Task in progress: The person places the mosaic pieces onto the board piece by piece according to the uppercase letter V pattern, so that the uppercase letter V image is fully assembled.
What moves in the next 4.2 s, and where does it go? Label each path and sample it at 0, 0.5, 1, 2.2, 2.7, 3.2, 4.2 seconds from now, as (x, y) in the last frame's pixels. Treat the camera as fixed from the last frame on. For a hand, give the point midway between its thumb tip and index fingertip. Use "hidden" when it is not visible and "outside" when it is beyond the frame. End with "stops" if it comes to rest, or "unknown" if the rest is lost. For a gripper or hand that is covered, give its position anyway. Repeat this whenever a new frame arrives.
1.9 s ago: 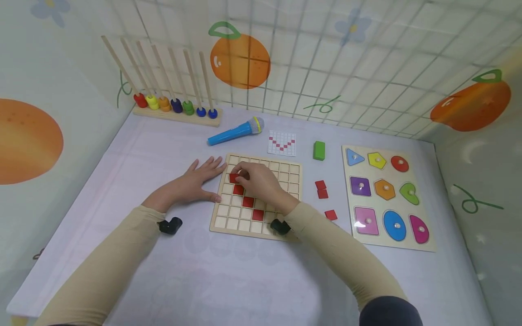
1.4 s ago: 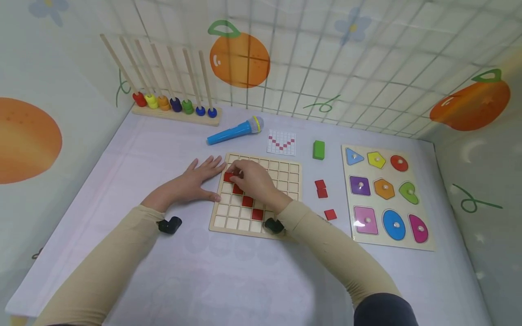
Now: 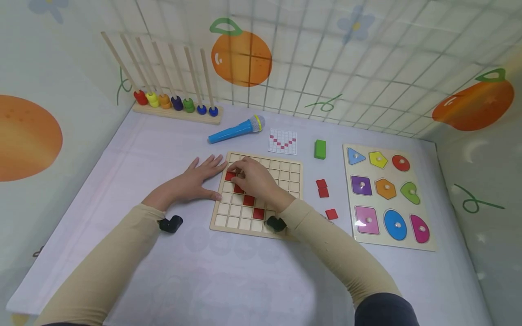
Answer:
red square mosaic tile: (331, 214) (331, 214) (331, 214) hidden hidden (330, 212) (319, 212)
right hand: (229, 175) (234, 176) (246, 181) (289, 195) (311, 199) (323, 209) (316, 214)

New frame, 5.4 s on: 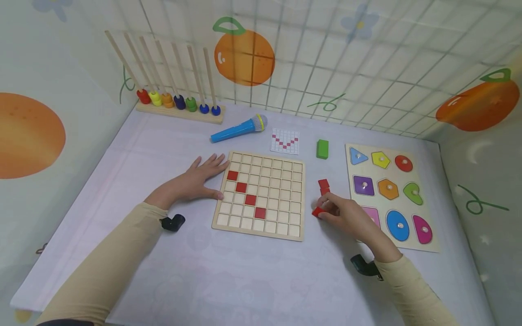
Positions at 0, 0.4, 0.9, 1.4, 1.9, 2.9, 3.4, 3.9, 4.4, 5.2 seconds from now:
red square mosaic tile: (317, 212) (315, 207) (302, 202) (285, 203) (276, 204) stops
right hand: (315, 213) (313, 207) (301, 202) (284, 202) (275, 203) (271, 205) (271, 205) (271, 203) (278, 203) (311, 196)

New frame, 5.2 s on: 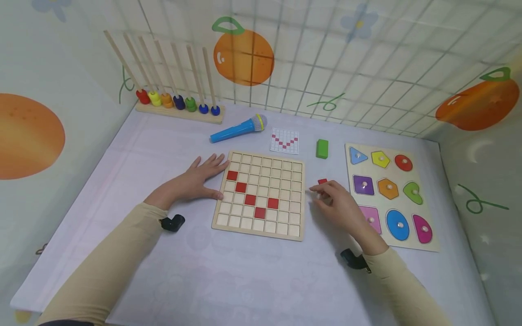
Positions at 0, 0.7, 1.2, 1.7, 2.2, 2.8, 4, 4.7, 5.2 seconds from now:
red square mosaic tile: (324, 194) (323, 195) (321, 196) (321, 197) (318, 194) (306, 192) (286, 194) stops
right hand: (311, 196) (319, 195) (318, 196) (319, 197) (316, 194) (306, 193) (285, 194) stops

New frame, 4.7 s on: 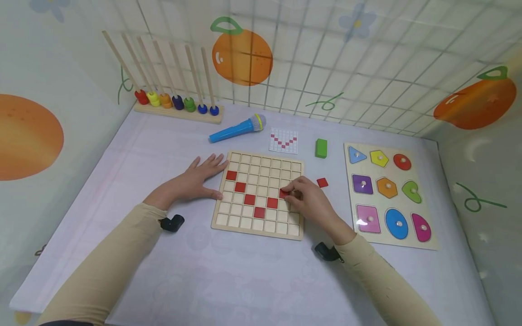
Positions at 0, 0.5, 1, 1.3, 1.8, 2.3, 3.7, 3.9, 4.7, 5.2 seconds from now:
red square mosaic tile: (322, 183) (322, 183) (322, 183) (322, 183) (322, 183) (322, 183) (318, 190) (315, 187) (300, 186) (296, 185)
right hand: (282, 196) (282, 195) (286, 194) (292, 194) (312, 187) (320, 183) (317, 189) (313, 186) (298, 184) (294, 185)

